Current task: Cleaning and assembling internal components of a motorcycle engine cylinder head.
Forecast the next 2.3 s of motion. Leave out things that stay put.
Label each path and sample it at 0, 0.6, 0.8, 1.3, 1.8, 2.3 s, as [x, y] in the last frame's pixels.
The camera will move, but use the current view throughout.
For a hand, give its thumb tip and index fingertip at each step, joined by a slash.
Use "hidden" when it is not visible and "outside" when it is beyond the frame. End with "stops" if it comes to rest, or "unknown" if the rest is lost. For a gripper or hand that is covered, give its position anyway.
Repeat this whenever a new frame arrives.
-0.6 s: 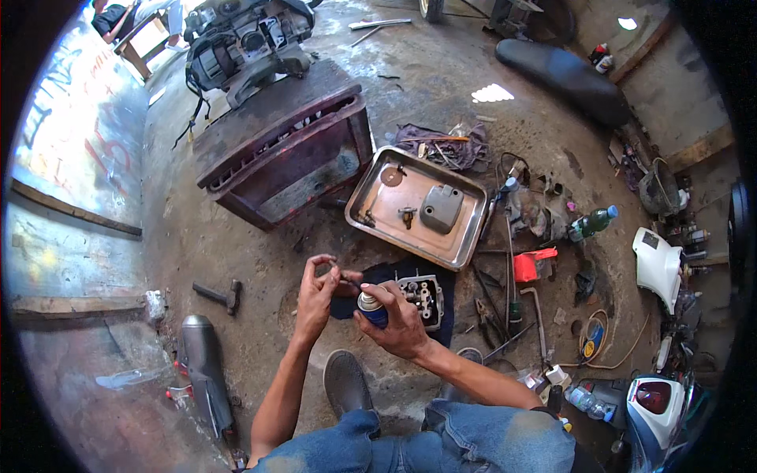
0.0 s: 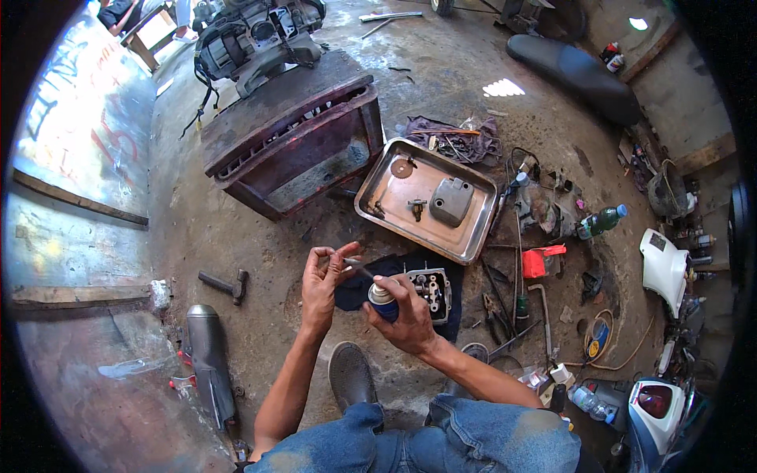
blue spray can: [383, 303] [579, 285] [585, 294] stops
small metal pin: [344, 259] [288, 262] [312, 263] [344, 267] [388, 278] [395, 283]
left hand: [335, 252]/[338, 253] [303, 258]/[297, 254] [322, 259]/[318, 254] [356, 267]/[353, 259] [386, 281]/[383, 273] [391, 288]/[388, 278]
right hand: [366, 310]/[380, 277] [577, 273]/[607, 275] [590, 281]/[612, 285] [592, 278]/[611, 281] [449, 293]/[451, 278] [408, 294]/[408, 284]

